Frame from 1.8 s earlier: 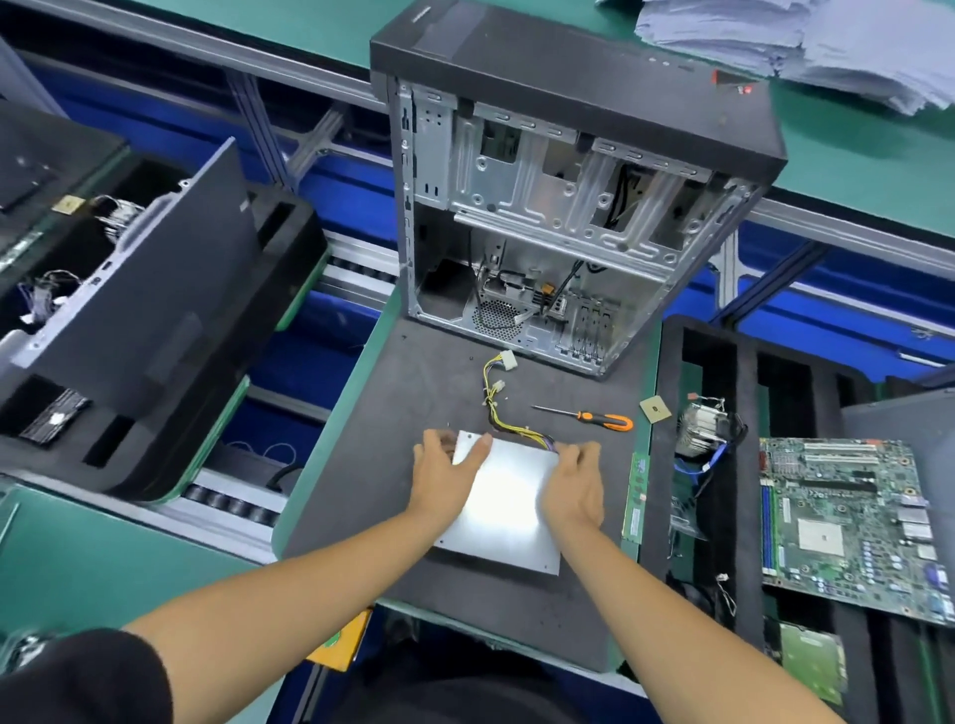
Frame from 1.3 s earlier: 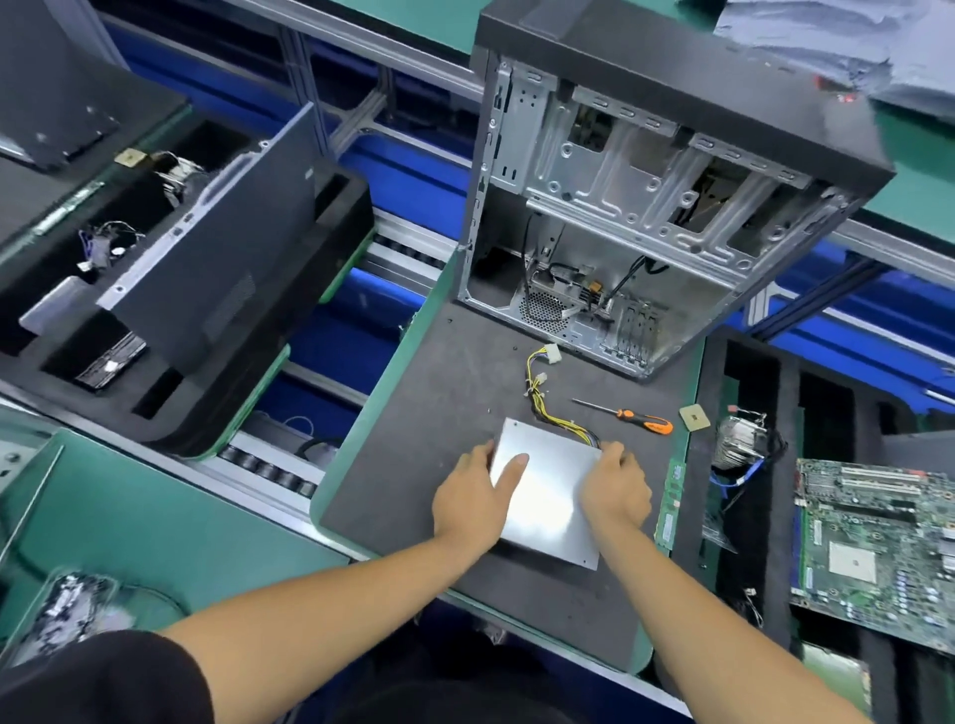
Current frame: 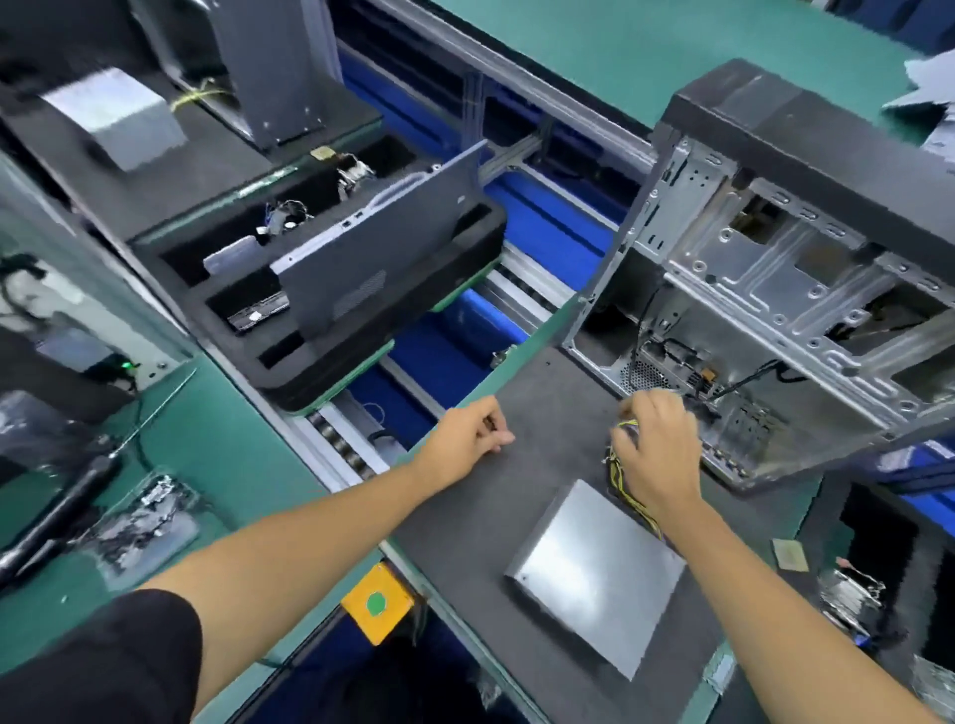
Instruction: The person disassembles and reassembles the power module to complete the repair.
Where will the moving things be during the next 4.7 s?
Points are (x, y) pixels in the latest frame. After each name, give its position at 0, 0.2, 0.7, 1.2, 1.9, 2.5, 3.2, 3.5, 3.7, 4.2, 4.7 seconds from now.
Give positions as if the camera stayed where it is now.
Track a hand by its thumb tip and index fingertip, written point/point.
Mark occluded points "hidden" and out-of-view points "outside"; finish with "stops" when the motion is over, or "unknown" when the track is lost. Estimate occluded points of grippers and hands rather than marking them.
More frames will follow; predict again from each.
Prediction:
black corded electric screwdriver: (57, 517) (57, 517) (57, 517) (61, 524) (82, 489) (629, 469) (839, 423) (838, 418) (840, 415) (847, 408) (811, 391)
left hand: (509, 440)/(497, 436) (384, 479)/(369, 474) outside outside (12, 461)/(5, 456) (486, 483)/(480, 454) (585, 499)/(581, 488) (589, 497)/(585, 489) (601, 503)/(588, 484) (592, 490)/(590, 481) (596, 498)/(590, 484)
right hand: (622, 432)/(626, 425) (448, 414)/(443, 399) (66, 545)/(25, 523) (64, 510)/(13, 509) (82, 483)/(36, 462) (550, 486)/(567, 412) (789, 397)/(785, 371) (787, 392)/(782, 355) unknown

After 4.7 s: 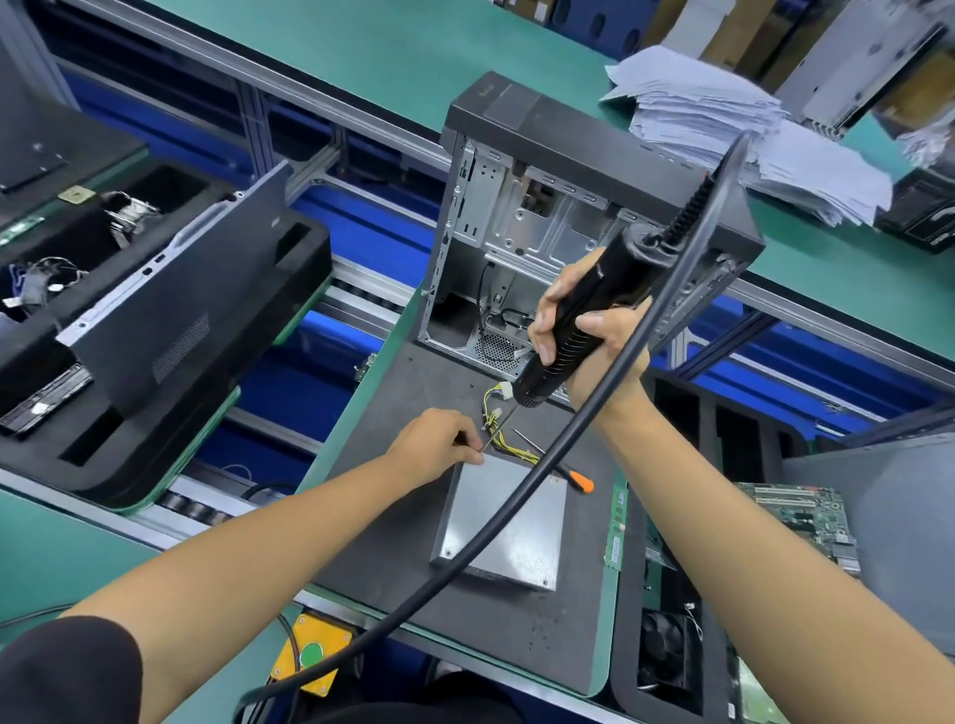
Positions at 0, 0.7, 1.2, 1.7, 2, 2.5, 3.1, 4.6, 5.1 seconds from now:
black corded electric screwdriver: (591, 313) (579, 295) (570, 299) (568, 291) (574, 287) (562, 287) (547, 289) (594, 296) (582, 285)
left hand: (483, 460)/(475, 451) (472, 453)/(469, 444) (479, 458)/(474, 451) (486, 447)/(474, 443) (479, 438)/(480, 431) (481, 450)/(469, 448) (471, 472)/(472, 450) (478, 453)/(470, 449) (466, 468)/(475, 448)
right hand: (563, 311)/(541, 290) (542, 284)/(526, 267) (534, 288)/(519, 272) (530, 291)/(515, 269) (532, 286)/(533, 274) (520, 283)/(503, 265) (498, 301)/(497, 286) (555, 313)/(550, 303) (547, 301)/(525, 285)

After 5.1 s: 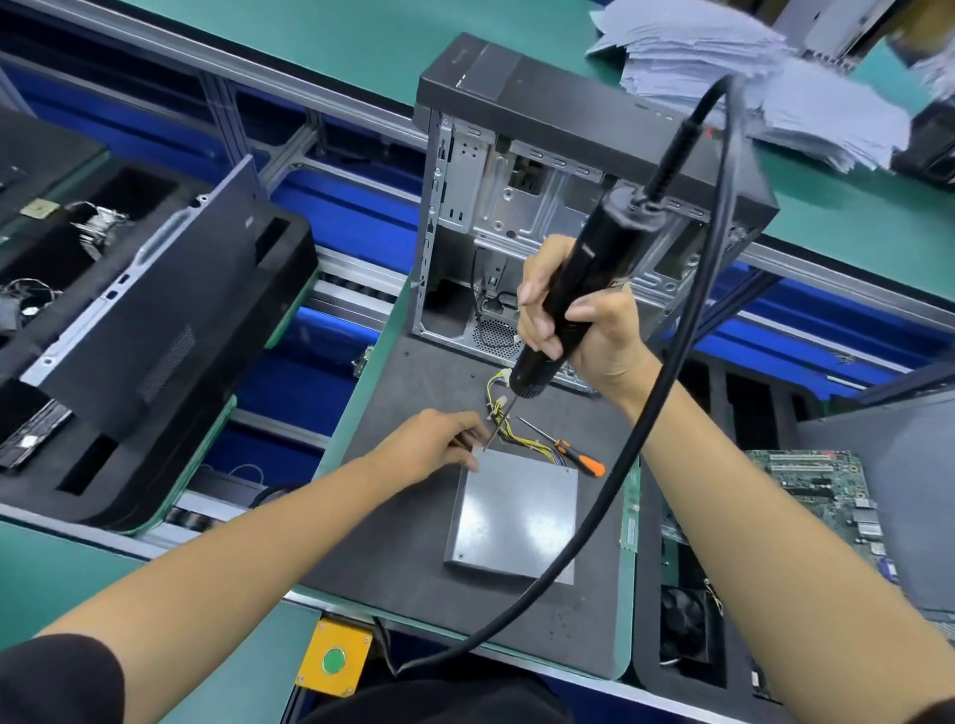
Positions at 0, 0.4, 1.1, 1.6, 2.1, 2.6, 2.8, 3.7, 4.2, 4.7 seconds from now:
black corded electric screwdriver: (582, 291) (617, 306) (696, 321) (700, 333) (689, 368) (682, 406) (686, 412) (613, 464) (607, 466) (590, 477)
left hand: (473, 466)/(480, 444) (479, 468)/(479, 455) (476, 376)/(471, 370) (464, 403)/(459, 404) (453, 505)/(454, 503) (471, 526)/(458, 521) (475, 526)/(462, 520) (474, 572)/(464, 557) stops
right hand: (543, 303)/(518, 289) (582, 308)/(569, 292) (669, 322)/(653, 306) (673, 327)/(658, 310) (665, 352)/(644, 341) (656, 394)/(636, 377) (655, 399)/(635, 385) (571, 460)/(552, 447) (566, 463)/(550, 453) (533, 493)/(522, 478)

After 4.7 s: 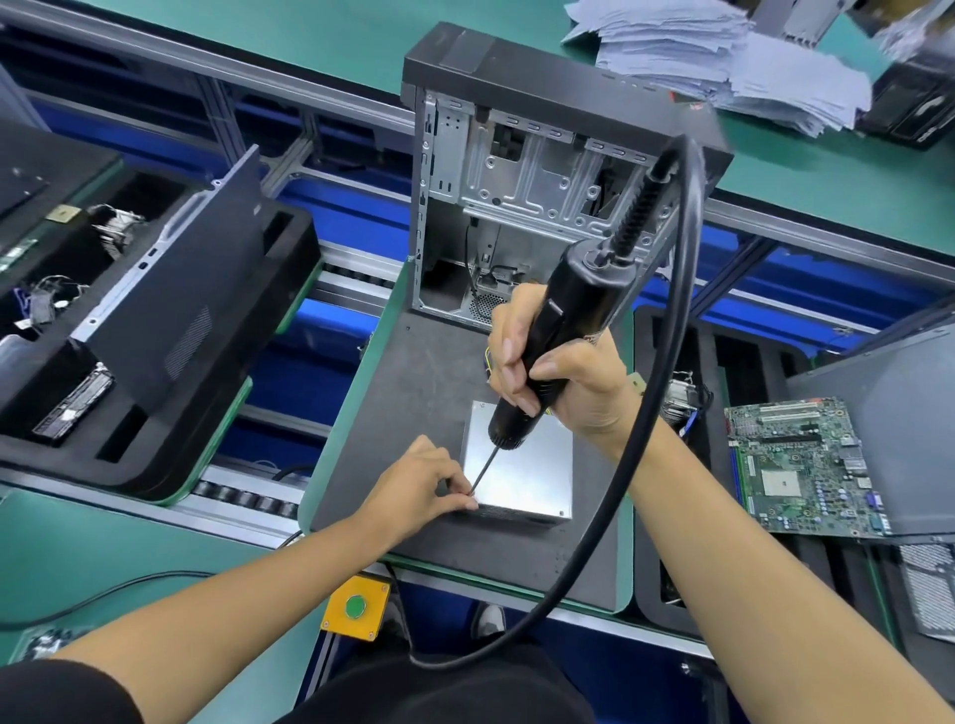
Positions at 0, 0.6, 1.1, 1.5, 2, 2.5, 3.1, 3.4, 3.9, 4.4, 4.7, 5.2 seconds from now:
black corded electric screwdriver: (557, 343) (531, 346) (532, 340) (524, 343) (517, 347) (523, 343) (532, 350) (516, 354) (523, 338) (507, 346) (536, 314) (563, 303)
left hand: (480, 506)/(466, 497) (476, 507)/(464, 500) (468, 505)/(464, 499) (468, 507)/(465, 501) (467, 504)/(464, 497) (470, 506)/(478, 498) (473, 504)/(468, 498) (477, 499)/(472, 495) (467, 505)/(468, 486) (471, 503)/(468, 493) (470, 497)/(471, 487) (461, 465)/(452, 447)
right hand: (512, 364)/(501, 347) (487, 373)/(470, 359) (487, 367)/(470, 352) (477, 375)/(451, 346) (477, 376)/(449, 353) (483, 380)/(461, 350) (474, 362)/(455, 359) (472, 387)/(440, 373) (474, 369)/(454, 332) (480, 373)/(443, 340) (498, 323)/(472, 303) (531, 325)/(510, 303)

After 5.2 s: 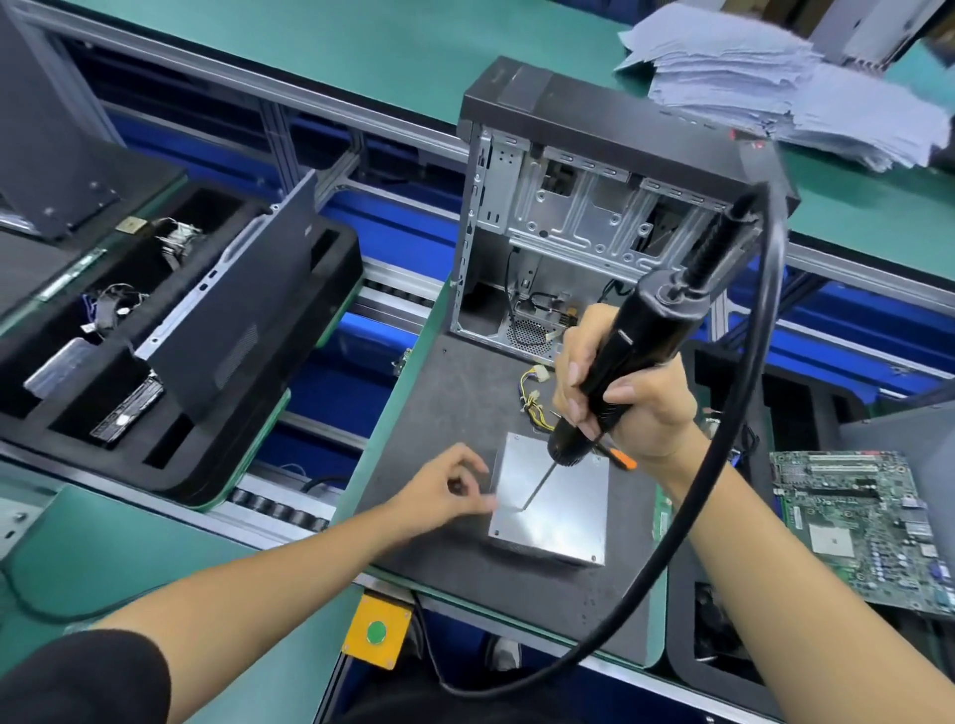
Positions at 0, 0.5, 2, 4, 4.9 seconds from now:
black corded electric screwdriver: (624, 367) (716, 362) (857, 438) (530, 539) (593, 503)
left hand: (493, 500)/(485, 480) (451, 350)/(441, 348) (547, 577)/(535, 568) (473, 417)/(474, 410) (520, 413)/(521, 401)
right hand: (588, 387)/(567, 363) (691, 379)/(671, 340) (817, 435)/(809, 410) (480, 505)/(476, 511) (547, 483)/(562, 487)

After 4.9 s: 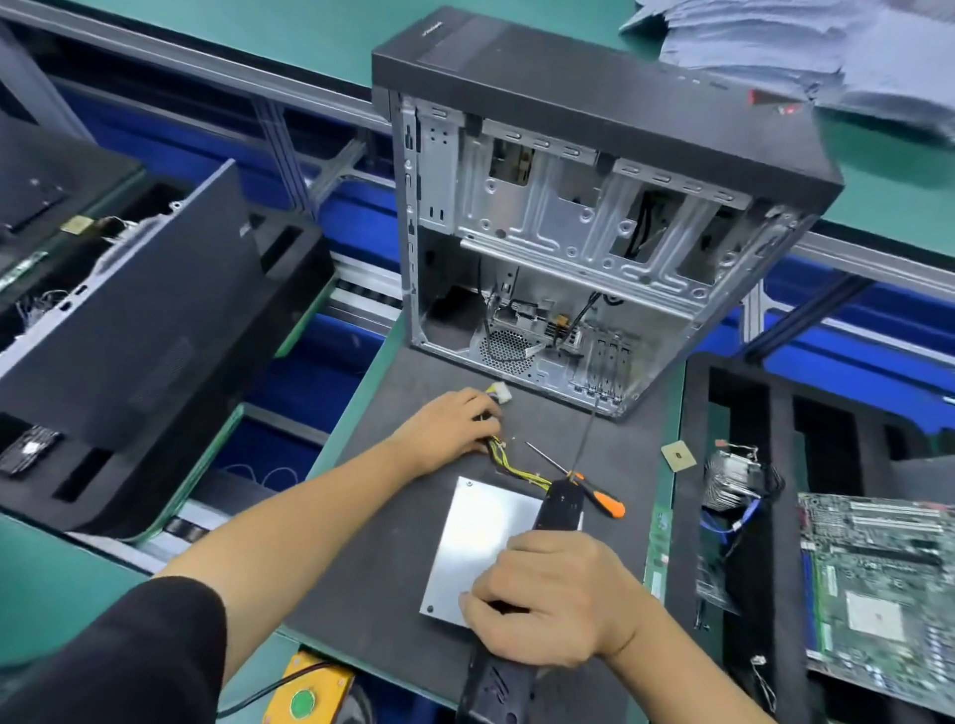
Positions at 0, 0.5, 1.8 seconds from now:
black corded electric screwdriver: (525, 612) (526, 611) (511, 584)
left hand: (485, 446)/(487, 431) (451, 483)/(441, 472) (460, 468)/(511, 476)
right hand: (471, 574)/(481, 589) (476, 577)/(481, 590) (466, 579)/(459, 581)

